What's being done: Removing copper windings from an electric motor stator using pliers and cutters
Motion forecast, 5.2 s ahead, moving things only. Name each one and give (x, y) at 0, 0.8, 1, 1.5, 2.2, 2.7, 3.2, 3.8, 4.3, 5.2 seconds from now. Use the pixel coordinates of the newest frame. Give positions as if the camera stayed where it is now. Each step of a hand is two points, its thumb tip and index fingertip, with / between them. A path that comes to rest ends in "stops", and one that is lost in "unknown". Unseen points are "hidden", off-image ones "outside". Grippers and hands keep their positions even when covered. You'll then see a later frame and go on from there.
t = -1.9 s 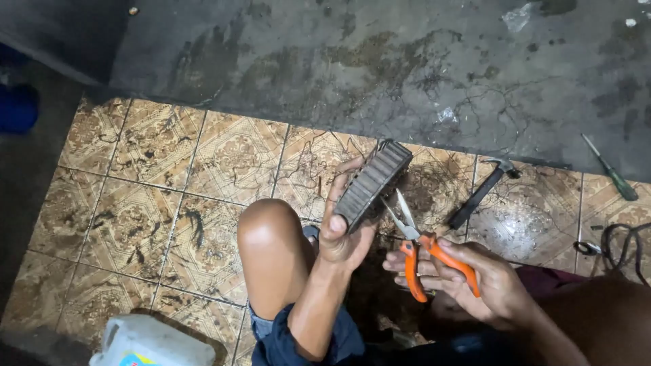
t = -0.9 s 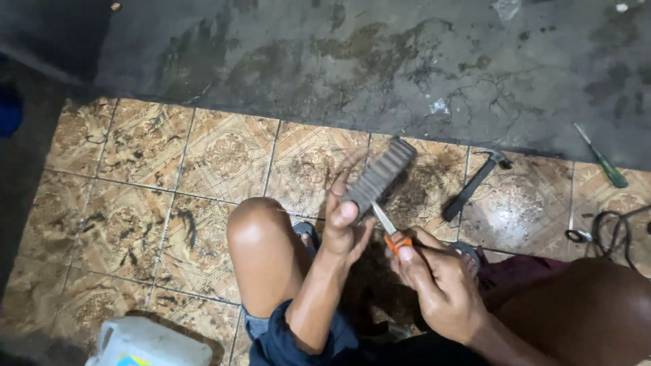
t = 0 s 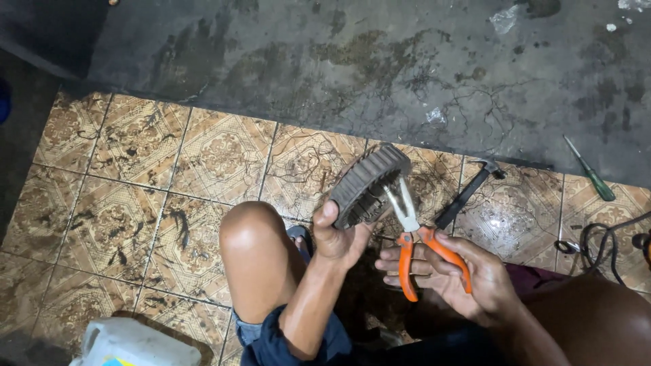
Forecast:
ring-shaped metal motor stator: (369, 186) (376, 187) (377, 183) (355, 169) (370, 186) (368, 189) (373, 181) (363, 181) (387, 203) (420, 214)
orange-handled long-nose pliers: (415, 233) (411, 239) (415, 238) (421, 257) (413, 232) (408, 235) (411, 241) (408, 243) (410, 222) (421, 234)
left hand: (334, 207)/(359, 182) (345, 206)/(373, 175) (348, 200)/(371, 172) (331, 186)/(352, 150) (331, 207)/(363, 167) (335, 220)/(349, 176) (347, 216)/(344, 204) (332, 199)/(360, 164) (355, 235)/(373, 197) (396, 233)/(406, 190)
right hand: (448, 239)/(414, 233) (420, 254)/(421, 282) (420, 259)/(416, 252) (424, 277)/(413, 274) (446, 256)/(415, 233) (463, 269)/(411, 236) (426, 251)/(403, 263) (439, 253)/(393, 244) (433, 227)/(401, 226) (424, 242)/(414, 261)

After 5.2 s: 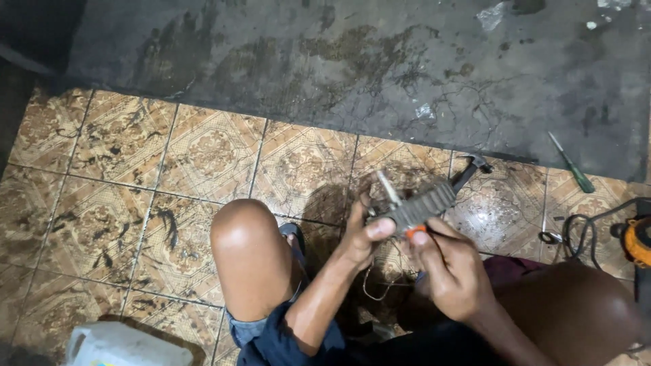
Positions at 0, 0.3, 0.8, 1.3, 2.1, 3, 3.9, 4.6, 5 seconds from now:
ring-shaped metal motor stator: (412, 209) (367, 178) (382, 192) (361, 177) (394, 196) (385, 191) (389, 197) (368, 192) (372, 189)
orange-handled long-nose pliers: (414, 230) (411, 232) (400, 216) (415, 223) (417, 215) (416, 242) (427, 225) (405, 225) (461, 195)
left hand: (389, 229)/(397, 186) (332, 194)/(362, 165) (355, 219)/(365, 157) (330, 185)/(351, 163) (369, 197)/(389, 180) (354, 201)/(378, 177) (356, 200)/(381, 185) (343, 185)/(353, 180) (341, 183)/(362, 182)
right hand: (417, 238)/(407, 257) (454, 259)/(412, 236) (432, 225)/(389, 221) (458, 270)/(419, 230) (442, 218)/(414, 219) (454, 280)/(433, 259) (461, 268)/(445, 245) (437, 258)/(426, 248) (452, 236)/(453, 217)

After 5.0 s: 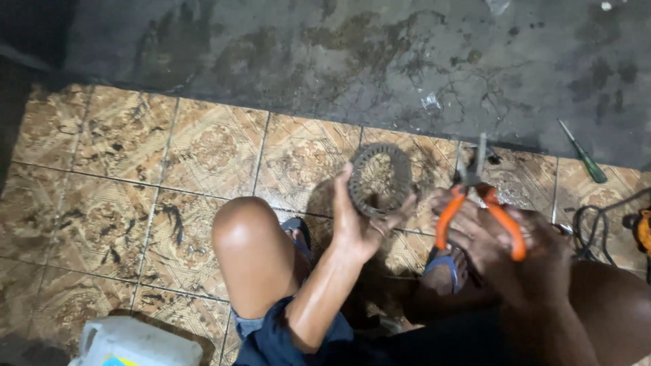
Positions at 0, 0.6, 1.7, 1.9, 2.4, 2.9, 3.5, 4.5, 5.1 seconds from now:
ring-shaped metal motor stator: (379, 180) (392, 187) (427, 224) (422, 217) (421, 224) (443, 246) (447, 247) (441, 261) (424, 231)
orange-handled long-nose pliers: (472, 187) (465, 204) (428, 215) (430, 226) (503, 254) (494, 238) (500, 234) outside (463, 185)
left hand: (347, 173)/(370, 173) (361, 186)/(387, 169) (423, 255)/(414, 182) (420, 253)/(405, 170) (423, 264)/(405, 171) (442, 283)/(424, 188) (444, 290)/(429, 191) (424, 294)/(445, 227) (431, 265)/(406, 180)
right hand: (462, 229)/(463, 210) (496, 236)/(498, 248) (455, 227)/(425, 222) (445, 261)/(433, 236) (542, 287)/(505, 265) (530, 266)/(496, 238) (529, 269)/(506, 264) (648, 128)/(608, 123) (486, 205)/(471, 192)

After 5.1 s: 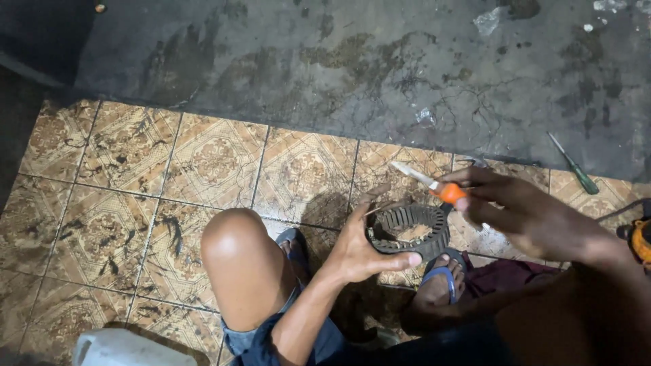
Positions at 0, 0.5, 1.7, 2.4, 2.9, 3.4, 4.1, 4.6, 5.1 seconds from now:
ring-shaped metal motor stator: (408, 233) (410, 246) (380, 188) (386, 69) (349, 34) (318, 34) (291, 32) (293, 37) (343, 30)
orange-handled long-nose pliers: (442, 189) (479, 121) (484, 127) (462, 117) (318, 233) (269, 243) (298, 194) (353, 173) (452, 141)
left hand: (415, 263)/(390, 187) (408, 280)/(405, 198) (339, 192)/(377, 168) (357, 32)/(385, 42) (336, 8)/(342, 40) (301, 0)/(309, 36) (264, 11)/(275, 45) (262, 20)/(284, 42) outside/(331, 11)
right hand: (464, 205)/(452, 196) (497, 142)/(488, 164) (465, 169)/(460, 155) (416, 170)/(428, 153) (329, 284)/(313, 263) (353, 265)/(341, 259) (360, 193)/(342, 180) (355, 215)/(363, 211) (443, 181)/(421, 168)

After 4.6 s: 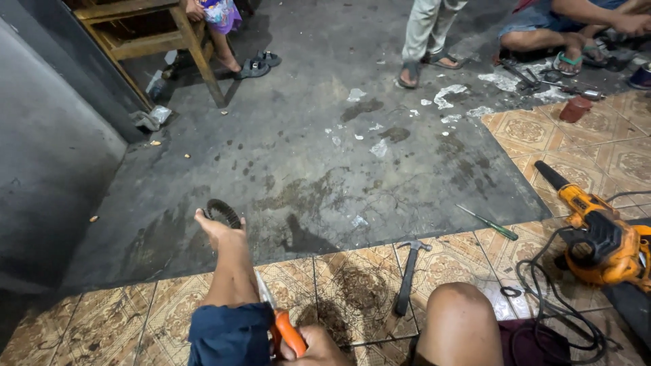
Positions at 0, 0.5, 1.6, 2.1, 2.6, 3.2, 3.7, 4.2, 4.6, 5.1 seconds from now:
ring-shaped metal motor stator: (223, 216) (256, 206) hidden hidden (380, 280) (384, 276) stops
orange-handled long-nose pliers: (279, 318) (340, 271) (396, 228) (409, 229) (424, 240) (428, 239) (428, 240) (423, 239) (425, 242) (425, 245)
left hand: (195, 210)/(217, 220) (232, 193)/(248, 195) unknown
right hand: (287, 363)/(294, 356) (338, 307)/(326, 299) (383, 264)/(403, 271) (396, 263)/(417, 268) (409, 271)/(412, 266) (413, 270)/(428, 279) (413, 271)/(435, 282) (439, 246)/(424, 277) (432, 251)/(410, 244) (425, 263)/(430, 287)

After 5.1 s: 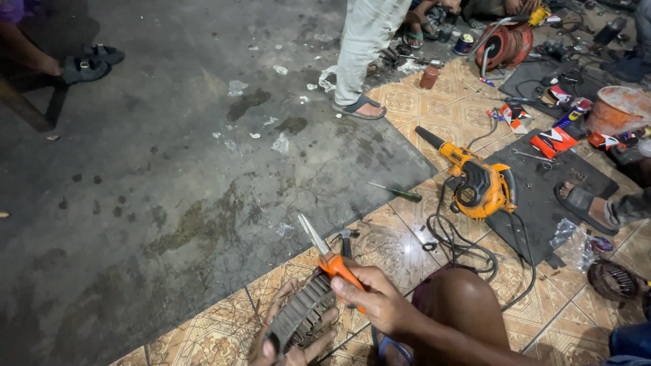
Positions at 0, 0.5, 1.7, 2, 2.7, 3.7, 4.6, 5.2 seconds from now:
ring-shaped metal motor stator: (302, 314) (295, 317) (290, 318) (292, 317) (272, 324) (235, 340) (201, 359) (192, 365)
orange-handled long-nose pliers: (332, 261) (326, 261) (323, 262) (320, 259) (306, 264) (319, 252) (306, 329) (301, 335)
left hand: (270, 334)/(290, 279) (250, 332)/(295, 293) (220, 338)/(290, 297) (228, 340)/(286, 296) (202, 350)/(273, 303) outside/(238, 317) outside/(156, 331) outside/(162, 337)
right hand: (339, 283)/(352, 306) (334, 282)/(352, 300) (341, 259)/(316, 273) (327, 281)/(306, 274) (297, 309)/(294, 271) (335, 256)/(324, 262) (324, 328)/(340, 354) (319, 337)/(324, 359)

